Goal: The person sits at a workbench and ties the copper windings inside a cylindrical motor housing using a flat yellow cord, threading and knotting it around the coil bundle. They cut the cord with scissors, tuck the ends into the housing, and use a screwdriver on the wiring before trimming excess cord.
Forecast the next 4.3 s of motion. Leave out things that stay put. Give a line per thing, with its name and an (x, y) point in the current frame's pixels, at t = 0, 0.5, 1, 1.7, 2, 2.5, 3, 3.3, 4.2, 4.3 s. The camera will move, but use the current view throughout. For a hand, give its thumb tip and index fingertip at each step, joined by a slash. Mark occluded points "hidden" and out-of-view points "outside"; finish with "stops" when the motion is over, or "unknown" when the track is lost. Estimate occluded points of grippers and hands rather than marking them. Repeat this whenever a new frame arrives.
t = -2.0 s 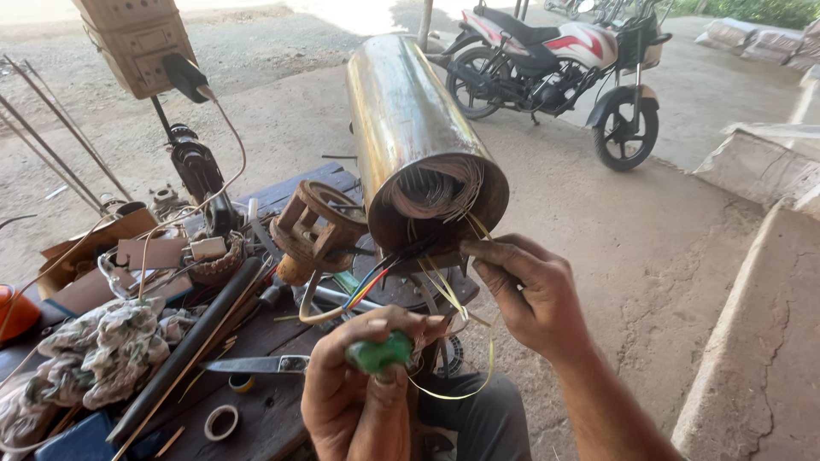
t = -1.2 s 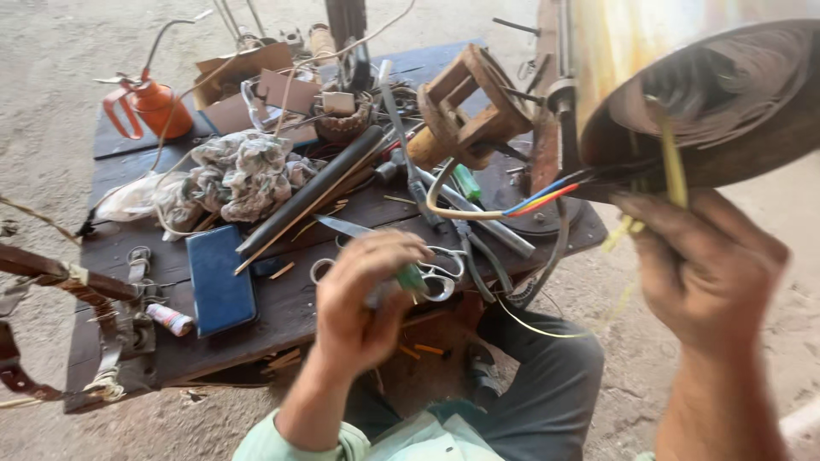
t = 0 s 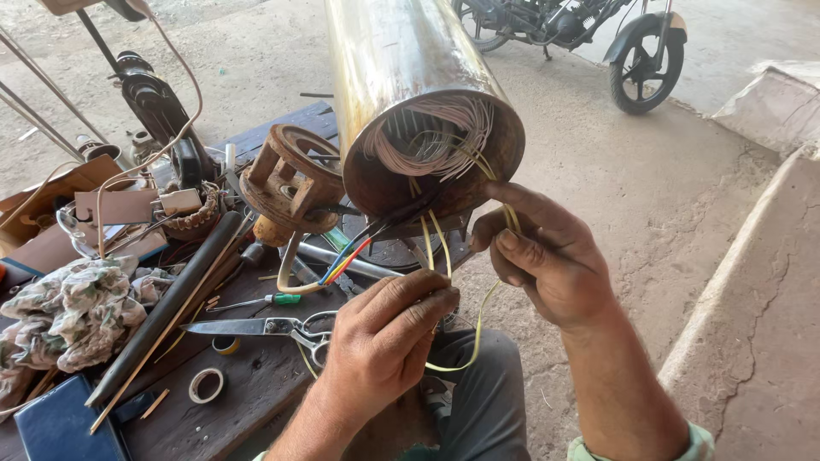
flat yellow cord: (493, 282) (488, 242) (481, 269) (477, 257) (459, 261) (464, 293) (542, 268) (609, 302) (486, 255) (497, 275)
left hand: (437, 319)/(450, 292) (438, 313)/(463, 282) (439, 271)/(458, 233) (439, 290)/(454, 252) (443, 311)/(454, 291) (458, 306)/(435, 301) (507, 338)/(511, 325) (518, 303)/(533, 285) (474, 316)/(485, 297) (466, 311)/(480, 288)
right hand: (516, 236)/(497, 190) (505, 245)/(501, 196) (493, 285)/(483, 238) (493, 266)/(485, 266) (466, 266)/(459, 254) (467, 303)/(463, 292) (561, 297)/(550, 292) (746, 416)/(733, 352) (488, 215)/(506, 186) (511, 209)/(498, 209)

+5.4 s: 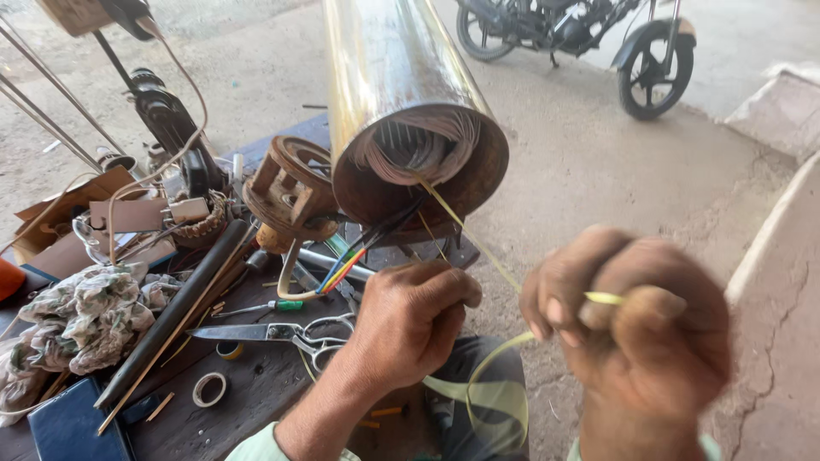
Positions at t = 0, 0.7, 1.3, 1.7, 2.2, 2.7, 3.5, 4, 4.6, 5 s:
flat yellow cord: (519, 314) (451, 338) (448, 318) (453, 282) (447, 286) (453, 284) (451, 281) (449, 285) (462, 281) (474, 292)
left hand: (454, 305)/(468, 295) (450, 300)/(457, 289) (404, 207)/(408, 179) (411, 207)/(419, 183) (468, 165)/(441, 167) (464, 153)/(445, 169) (442, 178)/(425, 162) (436, 181)/(433, 157) (435, 299)/(447, 265) (461, 278)/(456, 251)
right hand: (650, 310)/(607, 328) (440, 283)/(422, 259) (461, 256)/(453, 297) (446, 285)/(444, 324) (442, 288)/(439, 314) (461, 295)/(450, 333) (455, 288)/(451, 320) (455, 293)/(451, 330) (473, 293)/(453, 317) (470, 304)/(475, 324)

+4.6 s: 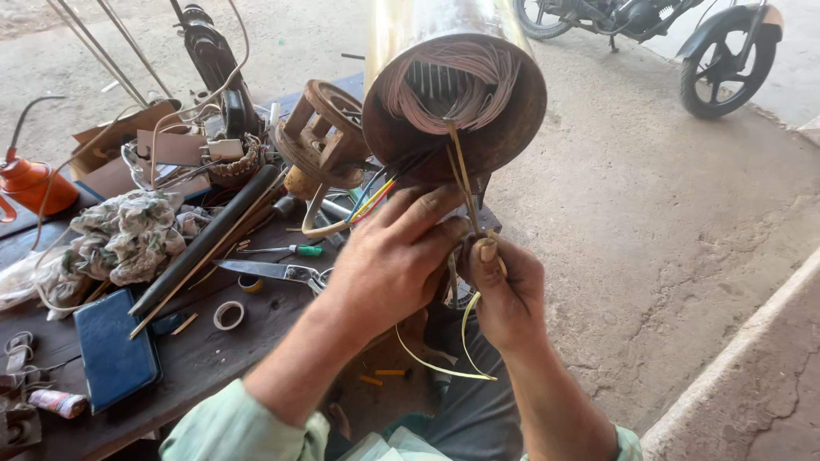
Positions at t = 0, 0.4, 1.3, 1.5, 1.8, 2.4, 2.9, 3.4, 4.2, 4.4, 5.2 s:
flat yellow cord: (477, 237) (487, 247) (461, 230) (466, 207) (460, 223) (466, 274) (456, 250) (478, 236) (458, 255) (470, 246) (448, 231)
left hand: (447, 250)/(463, 217) (476, 232)/(474, 202) (432, 205)/(431, 196) (428, 220)/(427, 209) (427, 219)/(429, 218) (453, 275)/(454, 259) (441, 226)/(445, 187) (432, 240)/(454, 200) (439, 229)/(444, 232) (473, 288)/(472, 285) (423, 256)/(432, 232)
right hand: (486, 250)/(464, 273) (481, 255)/(484, 281) (477, 205)/(460, 224) (471, 200)/(456, 222) (463, 197)/(453, 216) (454, 266)/(454, 219) (477, 225)/(462, 256) (464, 229)/(450, 254) (451, 275)/(448, 253) (449, 301)/(440, 284) (473, 246)/(469, 227)

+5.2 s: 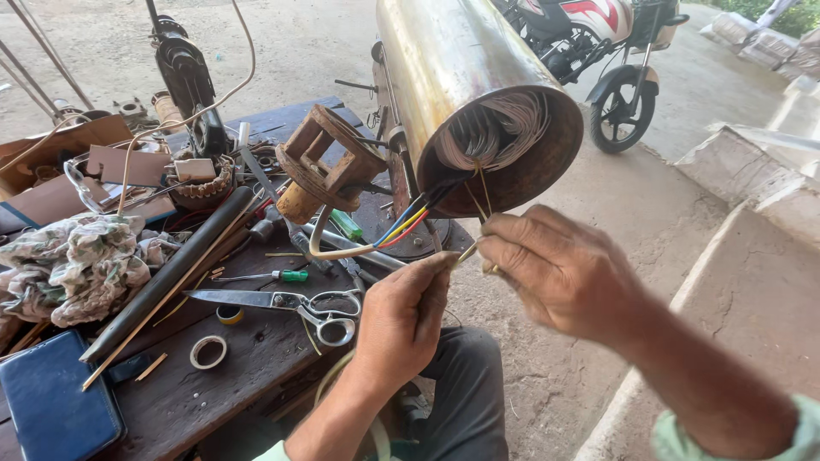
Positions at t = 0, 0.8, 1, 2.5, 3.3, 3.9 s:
flat yellow cord: (466, 252) (476, 228) (473, 221) (461, 234) (492, 293) (476, 268)
left hand: (443, 276)/(451, 253) (494, 289)/(482, 289) (469, 255)/(463, 271) (473, 286)/(467, 292) (461, 355)/(453, 333) (461, 207)/(492, 162)
right hand: (489, 266)/(486, 248) (505, 215)/(514, 194) (505, 205)/(520, 199) (504, 159)/(511, 160) (510, 272)/(489, 278) (479, 285)/(470, 295)

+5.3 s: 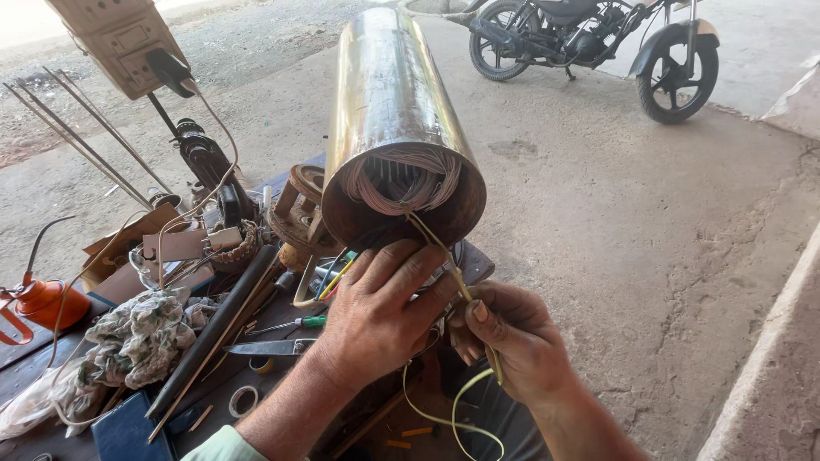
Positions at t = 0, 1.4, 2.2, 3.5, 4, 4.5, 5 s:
flat yellow cord: (474, 314) (431, 283) (434, 284) (430, 271) (399, 251) (387, 302) (397, 292)
left hand: (439, 310)/(454, 277) (422, 294)/(423, 286) (428, 312)/(428, 277) (418, 301)/(420, 275) (421, 310)/(422, 289) (426, 307)/(427, 309) (438, 322)/(435, 329)
right hand: (480, 310)/(458, 319) (444, 278)/(469, 248) (406, 308)/(403, 282) (453, 253)/(462, 236) (442, 179)/(461, 186) (428, 271)/(445, 259) (411, 269)/(431, 252)

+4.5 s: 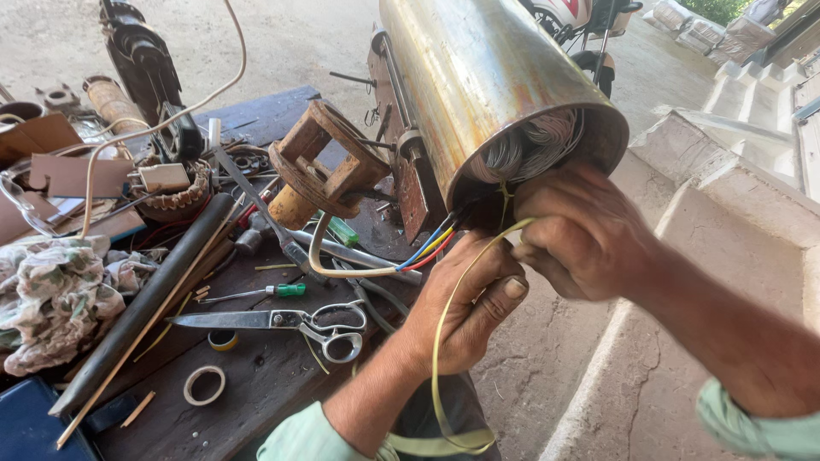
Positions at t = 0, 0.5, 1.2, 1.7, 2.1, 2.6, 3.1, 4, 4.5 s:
flat yellow cord: (461, 275) (477, 266) (451, 282) (440, 273) (448, 313) (346, 301) (404, 229) (541, 200) (540, 194)
large steel scissors: (287, 319) (287, 319) (287, 319) (287, 319) (287, 319) (287, 319) (405, 356) (512, 337) (519, 324)
left hand: (528, 285)/(515, 286) (528, 300)/(515, 307) (561, 277)/(540, 281) (529, 286)/(514, 285) (577, 308)/(560, 290) (532, 264)/(514, 256) (574, 223)/(548, 225) (620, 193)/(583, 213) (585, 215)/(566, 216)
right hand: (509, 247)/(534, 236) (513, 243)/(538, 228) (545, 194)/(531, 191) (531, 226)/(545, 218) (636, 311)/(644, 300) (331, 336)/(319, 321) (402, 393)/(416, 387) (518, 379)/(445, 418) (523, 373)/(448, 408)

